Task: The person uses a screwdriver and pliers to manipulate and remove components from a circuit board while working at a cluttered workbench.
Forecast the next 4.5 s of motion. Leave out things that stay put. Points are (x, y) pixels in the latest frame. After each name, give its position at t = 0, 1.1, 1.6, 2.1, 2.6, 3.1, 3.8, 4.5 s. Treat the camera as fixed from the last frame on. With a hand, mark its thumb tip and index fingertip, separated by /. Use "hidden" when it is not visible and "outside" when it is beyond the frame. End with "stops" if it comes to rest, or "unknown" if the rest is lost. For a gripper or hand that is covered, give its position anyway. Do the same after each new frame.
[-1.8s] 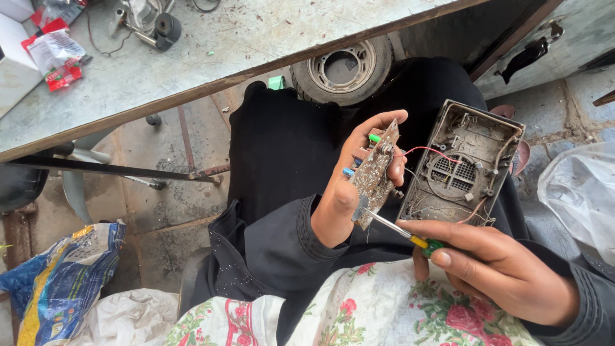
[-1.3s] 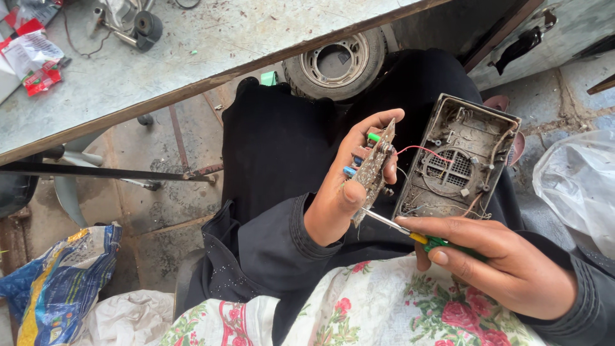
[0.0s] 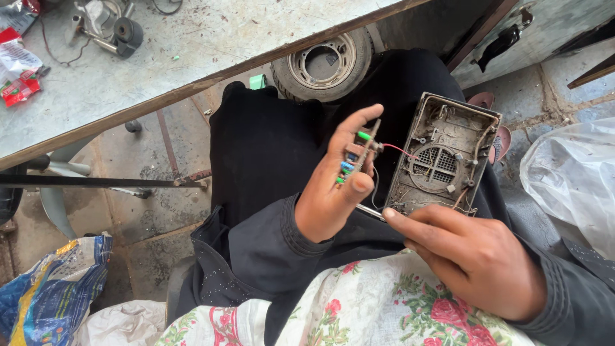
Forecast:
brown circuit board: (359, 159) (359, 162) (355, 154) (361, 154) (360, 154) (347, 163) (351, 164) (354, 158)
green and yellow screwdriver: (404, 226) (410, 230) (405, 220) (420, 205) (429, 199) (409, 213) stops
left hand: (360, 188)/(372, 111) (364, 198)/(373, 112) (359, 182)/(366, 109) (369, 194)/(367, 106) (365, 198)/(360, 106) (306, 174)/(354, 103) (318, 185)/(354, 110) (361, 199)/(363, 106)
right hand: (417, 251)/(388, 210) (429, 241)/(401, 220) (422, 245)/(392, 213) (428, 226)/(402, 193) (442, 217)/(412, 188) (434, 232)/(417, 199) (438, 210)/(407, 206) (426, 230)/(421, 201)

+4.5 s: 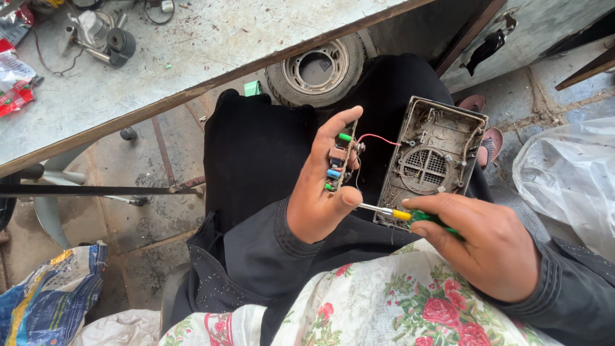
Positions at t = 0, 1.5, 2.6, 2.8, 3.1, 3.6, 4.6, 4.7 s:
green and yellow screwdriver: (403, 215) (400, 213) (401, 214) (402, 207) (437, 234) (371, 225) (363, 213) (359, 217)
grey round dial wheel: hidden hidden hidden hidden (320, 192) (340, 199) (339, 188) (338, 190)
left hand: (349, 201)/(351, 110) (347, 194)/(349, 108) (343, 196)/(349, 106) (342, 199)/(348, 111) (272, 159)/(339, 108) (302, 163)/(359, 119) (308, 143)/(364, 122) (307, 143)/(363, 124)
right hand: (417, 230)/(410, 202) (418, 233)/(413, 199) (402, 238)/(402, 196) (417, 225)/(410, 197) (394, 217)/(408, 202) (350, 212)/(354, 195) (357, 206)/(358, 186) (359, 209)/(357, 189)

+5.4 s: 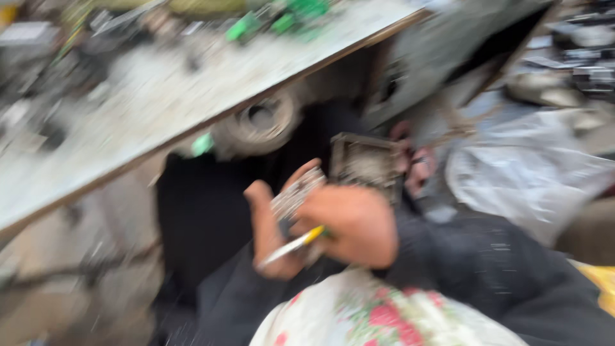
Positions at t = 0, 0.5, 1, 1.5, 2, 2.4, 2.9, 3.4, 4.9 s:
brown circuit board: (296, 195) (288, 212) (280, 203) (276, 204) (275, 207) (273, 208) (268, 207) (273, 208) (267, 195)
green and yellow screwdriver: (313, 234) (382, 204) (382, 252) (419, 237) (409, 295) (427, 252) (354, 255) (356, 259) (284, 218)
dusty open radio casing: (365, 175) (365, 175) (365, 175) (365, 175) (365, 175) (365, 175) (360, 197) (363, 201) (358, 203)
grey round dial wheel: (273, 225) (268, 219) (260, 209) (255, 212) (254, 215) (251, 216) (247, 216) (253, 214) (263, 214)
left hand: (242, 185)/(312, 166) (231, 178)/(299, 165) (219, 176)/(283, 161) (214, 177)/(280, 160) (210, 179)/(279, 167) (207, 182)/(276, 166) (203, 181)/(272, 163) (213, 178)/(278, 167) (225, 188)/(262, 153)
right hand: (305, 236)/(302, 221) (357, 209)/(353, 197) (391, 259)/(360, 251) (401, 246)/(388, 240) (426, 291)/(382, 282) (423, 272)/(388, 259) (365, 259)/(346, 250) (370, 260)/(353, 254) (269, 233)/(262, 203)

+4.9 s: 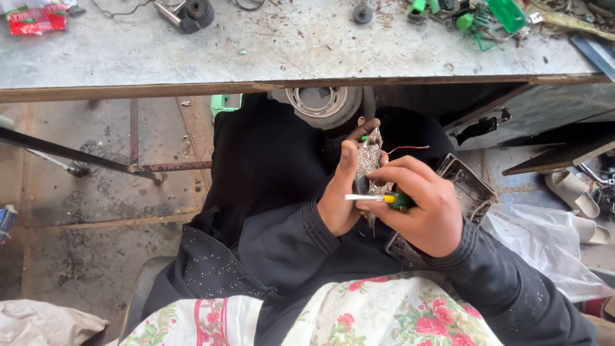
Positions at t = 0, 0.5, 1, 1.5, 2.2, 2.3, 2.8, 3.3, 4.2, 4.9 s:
brown circuit board: (368, 168) (373, 170) (370, 176) (371, 163) (369, 178) (368, 179) (354, 168) (360, 172) (372, 173) (362, 170)
green and yellow screwdriver: (389, 199) (387, 203) (398, 197) (426, 184) (437, 154) (442, 152) (447, 147) (447, 172) (380, 227) (379, 227)
grey round dial wheel: (362, 185) (367, 190) (377, 186) (390, 178) (407, 166) (412, 162) (428, 156) hidden hidden hidden
left hand: (341, 143)/(376, 125) (350, 152)/(376, 125) (363, 154)/(366, 125) (382, 165)/(355, 109) (354, 140)/(365, 123) (352, 140)/(365, 125) (324, 125)/(362, 123) (316, 128)/(374, 117) (330, 159)/(391, 118) (317, 146)/(369, 113)
right hand: (364, 206)/(374, 175) (375, 208)/(376, 178) (377, 199)/(381, 173) (396, 189)/(397, 166) (414, 165)/(410, 158) (419, 162)/(416, 156) (434, 163)/(431, 152) (420, 182)/(429, 169) (366, 234)/(379, 202) (371, 231)/(381, 187)

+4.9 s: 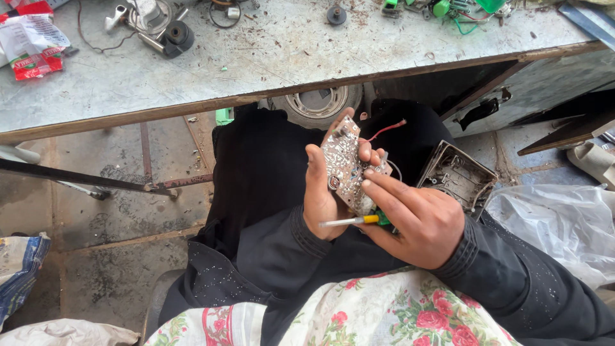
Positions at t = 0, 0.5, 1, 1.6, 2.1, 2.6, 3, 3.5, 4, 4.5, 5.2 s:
brown circuit board: (348, 165) (348, 163) (348, 171) (353, 171) (358, 183) (354, 180) (351, 174) (331, 169) (338, 170) (368, 199) (370, 228)
green and yellow screwdriver: (371, 219) (386, 219) (386, 204) (398, 204) (391, 212) (383, 204) (400, 216) (375, 219) (386, 210) (410, 200) (430, 211)
left hand: (301, 148)/(351, 110) (303, 161)/(345, 104) (281, 174)/(364, 114) (316, 168)/(371, 113) (324, 149)/(388, 130) (305, 148)/(377, 125) (303, 162)/(360, 116) (294, 211)/(314, 106) (301, 193)/(332, 105) (337, 144)/(399, 151) (384, 172)/(423, 204)
right hand: (365, 224)/(367, 180) (377, 225)/(378, 188) (399, 232)/(375, 194) (415, 231)/(380, 201) (393, 229)/(373, 200) (391, 223)/(366, 197) (388, 227)/(370, 194) (384, 238)/(357, 207) (387, 224)/(369, 190) (417, 216)/(390, 196) (438, 223)/(407, 212)

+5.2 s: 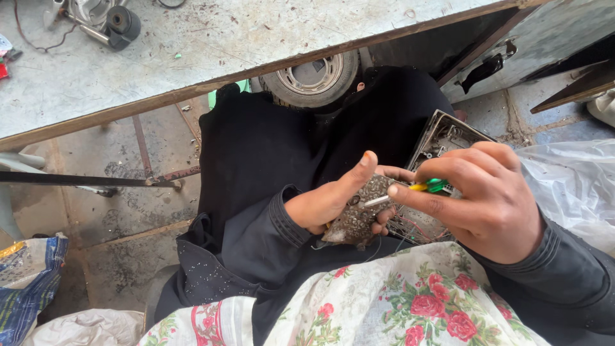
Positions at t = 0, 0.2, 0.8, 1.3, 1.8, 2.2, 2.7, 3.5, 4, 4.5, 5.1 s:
brown circuit board: (358, 211) (358, 208) (351, 190) (354, 179) (357, 203) (357, 203) (333, 159) (300, 160) (286, 155) (272, 151) (276, 153)
green and yellow screwdriver: (418, 188) (419, 181) (411, 192) (403, 182) (409, 176) (416, 179) (417, 177) (378, 211) (374, 198) (368, 195) (359, 213)
left hand: (367, 150)/(414, 180) (357, 146)/(411, 178) (343, 146)/(381, 143) (342, 142)/(373, 127) (351, 147)/(400, 160) (353, 146)/(403, 168) (253, 131)/(343, 92) (203, 160)/(294, 90) (182, 176)/(267, 83) (167, 178)/(250, 87) (175, 167)/(254, 83)
right hand: (428, 200)/(392, 192) (427, 200)/(395, 183) (425, 216)/(386, 180) (405, 196)/(383, 171) (413, 194)/(386, 182) (409, 196)/(387, 187) (429, 198)/(399, 155) (396, 228)/(367, 194) (392, 223)/(358, 192) (381, 224)/(348, 191) (377, 226)/(341, 196)

